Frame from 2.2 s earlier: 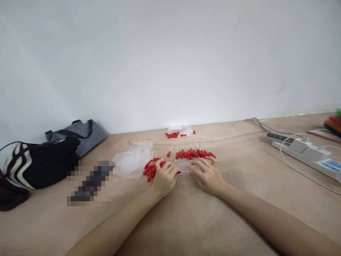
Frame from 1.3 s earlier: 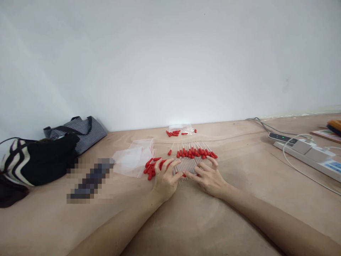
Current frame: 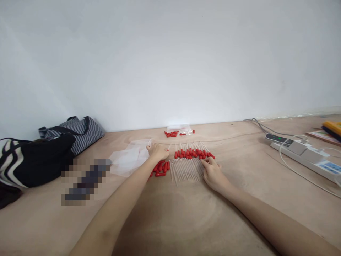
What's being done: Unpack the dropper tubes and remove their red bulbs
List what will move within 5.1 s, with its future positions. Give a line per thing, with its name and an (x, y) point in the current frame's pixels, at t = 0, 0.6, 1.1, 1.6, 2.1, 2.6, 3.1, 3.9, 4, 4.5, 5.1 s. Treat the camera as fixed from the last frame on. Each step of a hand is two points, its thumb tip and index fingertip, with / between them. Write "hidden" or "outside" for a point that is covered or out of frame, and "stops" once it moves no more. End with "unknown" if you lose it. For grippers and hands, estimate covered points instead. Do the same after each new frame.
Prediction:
red rubber bulb: (169, 160) (172, 169) (181, 175) (180, 175) hidden hidden hidden hidden hidden hidden hidden
clear dropper tube: (169, 147) (184, 162) (187, 175) (187, 176) (206, 165) hidden hidden hidden hidden hidden hidden
red rubber bulb: hidden hidden (176, 156) (176, 156) (176, 156) (176, 155) (176, 160) (178, 171) (179, 171) (180, 171) (164, 166)
clear dropper tube: hidden hidden hidden hidden hidden hidden (173, 145) (185, 170) (185, 170) (186, 172) (196, 162)
left hand: (168, 151)/(164, 154) (173, 170)/(171, 171) (181, 176)/(182, 173) (174, 174)/(179, 175) (164, 155)/(163, 155) (177, 151)/(172, 155) (173, 151)/(170, 154) (179, 172)/(179, 171) (179, 172)/(180, 171) (178, 172)/(179, 174) (166, 165)/(168, 166)
right hand: (208, 169)/(200, 166) (198, 165)/(195, 158) (190, 174)/(185, 174) (193, 174)/(180, 173) (212, 163)/(207, 163) (209, 166)/(203, 164) (205, 165)/(201, 166) (187, 170)/(182, 170) (187, 169)/(182, 170) (190, 170)/(182, 171) (204, 163)/(192, 158)

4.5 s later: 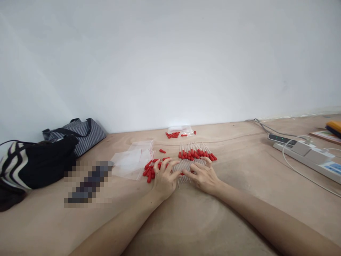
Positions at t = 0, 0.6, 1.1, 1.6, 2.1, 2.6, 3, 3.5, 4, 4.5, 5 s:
red rubber bulb: (182, 173) (167, 167) hidden hidden hidden hidden hidden hidden hidden hidden hidden
clear dropper tube: (188, 173) (198, 163) (208, 165) hidden hidden hidden hidden hidden hidden hidden hidden
red rubber bulb: (180, 156) (180, 156) (180, 156) (180, 156) (172, 146) (179, 168) (179, 170) (180, 170) (149, 164) hidden hidden
clear dropper tube: hidden hidden hidden hidden (177, 139) (186, 166) (186, 169) (186, 169) (190, 162) (186, 170) hidden
left hand: (180, 173)/(182, 175) (168, 166)/(170, 167) (165, 154)/(162, 157) (181, 151)/(176, 156) (172, 149)/(171, 152) (179, 168)/(177, 168) (177, 169)/(180, 169) (174, 169)/(177, 169) (158, 160)/(153, 160) (161, 162)/(155, 165) (177, 177)/(175, 175)
right hand: (192, 171)/(184, 173) (206, 164)/(194, 159) (211, 163)/(210, 166) (210, 162)/(207, 163) (208, 158)/(205, 158) (186, 166)/(183, 163) (192, 169)/(181, 170) (194, 169)/(180, 167) (196, 166)/(189, 163) (188, 170)/(185, 169) (197, 156)/(194, 156)

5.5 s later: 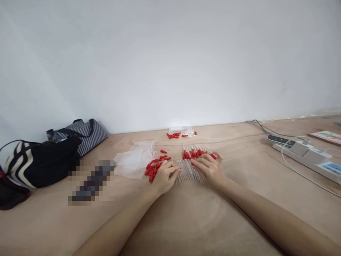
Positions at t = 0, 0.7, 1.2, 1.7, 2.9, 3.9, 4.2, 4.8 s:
red rubber bulb: (193, 164) (182, 173) (185, 177) (178, 173) hidden hidden hidden hidden
clear dropper tube: (185, 166) (189, 173) (191, 176) (194, 172) hidden hidden hidden hidden
red rubber bulb: hidden hidden hidden hidden (198, 155) (190, 175) stops
left hand: (180, 170)/(181, 174) (183, 174)/(181, 175) (182, 176)/(180, 179) (178, 175)/(178, 178) (162, 159)/(163, 160) (186, 180)/(185, 173) (186, 176)/(187, 175) (182, 174)/(185, 176)
right hand: (194, 165)/(192, 163) (192, 172)/(190, 170) (194, 175)/(193, 177) (197, 172)/(198, 175) (200, 155)/(196, 155) (197, 173)/(190, 174) (194, 172)/(192, 172) (199, 173)/(188, 173)

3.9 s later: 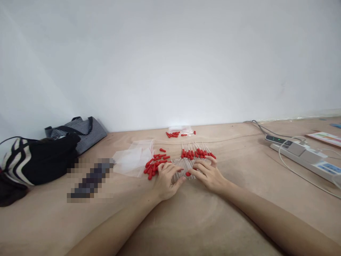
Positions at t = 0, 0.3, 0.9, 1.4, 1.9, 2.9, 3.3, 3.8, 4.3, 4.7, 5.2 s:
red rubber bulb: (189, 174) (184, 172) (186, 173) (180, 172) (158, 162) hidden hidden hidden hidden hidden hidden
clear dropper tube: hidden (192, 170) (192, 173) (193, 170) (196, 160) hidden hidden hidden hidden hidden hidden
red rubber bulb: hidden hidden hidden hidden hidden (193, 154) (190, 153) (190, 168) (181, 174) (184, 171) (184, 173)
clear dropper tube: hidden hidden hidden hidden hidden hidden hidden (184, 164) (189, 171) (191, 171) (190, 174)
left hand: (185, 178)/(183, 172) (184, 174)/(186, 173) (181, 172)/(184, 175) (177, 170)/(181, 172) (162, 160)/(159, 159) (182, 184)/(186, 171) (182, 185)/(186, 172) (184, 170)/(187, 173) (182, 174)/(179, 175) (183, 171)/(184, 171) (178, 173)/(184, 174)
right hand: (196, 171)/(189, 172) (192, 171)/(191, 171) (197, 172)/(187, 172) (205, 168)/(191, 167) (203, 164)/(196, 165) (192, 155)/(194, 157) (189, 152)/(191, 156) (191, 172)/(192, 173) (194, 170)/(189, 166) (195, 170)/(188, 170) (196, 173)/(184, 170)

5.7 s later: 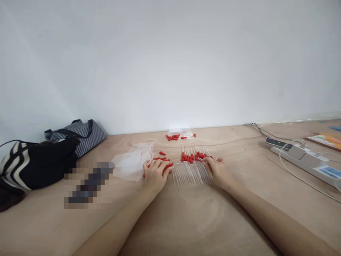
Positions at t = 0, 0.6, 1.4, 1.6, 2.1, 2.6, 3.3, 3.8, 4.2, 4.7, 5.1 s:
clear dropper tube: (202, 161) (195, 170) hidden hidden hidden hidden hidden hidden hidden hidden hidden
red rubber bulb: (183, 156) (183, 156) (183, 154) (181, 158) (175, 174) (183, 178) (155, 162) hidden hidden hidden hidden
clear dropper tube: hidden hidden hidden hidden (184, 173) (190, 179) (200, 165) (197, 170) hidden hidden hidden
red rubber bulb: hidden hidden hidden hidden (170, 154) (170, 154) (170, 154) (170, 154) (170, 154) (171, 148) (176, 173)
left hand: (169, 167)/(169, 165) (159, 160)/(154, 163) (186, 154)/(180, 159) (184, 152)/(180, 157) (176, 174)/(175, 174) (183, 179)/(183, 180) (156, 162)/(157, 158) (157, 163)/(155, 162) (166, 157)/(163, 158) (170, 151)/(168, 153) (176, 173)/(175, 174)
right hand: (207, 164)/(201, 161) (197, 168)/(193, 169) (205, 161)/(203, 166) (205, 161)/(203, 165) (191, 175)/(187, 168) (192, 177)/(186, 177) (204, 167)/(196, 160) (200, 170)/(195, 170) (195, 170)/(194, 170) (200, 166)/(198, 166) (193, 172)/(190, 166)

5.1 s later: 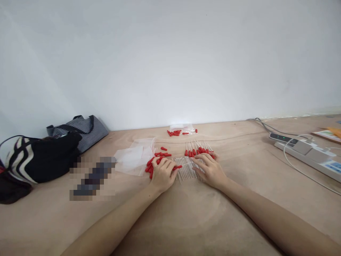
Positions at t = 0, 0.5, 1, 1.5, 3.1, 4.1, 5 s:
clear dropper tube: (187, 165) (190, 167) (190, 168) (191, 169) (200, 166) hidden hidden
red rubber bulb: (186, 153) (186, 153) (186, 153) (186, 153) (186, 152) (182, 166) (182, 167)
clear dropper tube: hidden (186, 146) (186, 146) (186, 146) hidden (189, 165) (189, 168)
left hand: (178, 168)/(177, 169) (183, 167)/(184, 167) (179, 168)/(183, 170) (179, 169)/(182, 171) (187, 149)/(183, 149) (183, 167)/(183, 164) (178, 166)/(180, 166)
right hand: (195, 167)/(191, 161) (194, 166)/(187, 166) (196, 168)/(184, 167) (196, 170)/(182, 167) (201, 161)/(198, 166) (190, 166)/(188, 166) (197, 167)/(185, 165)

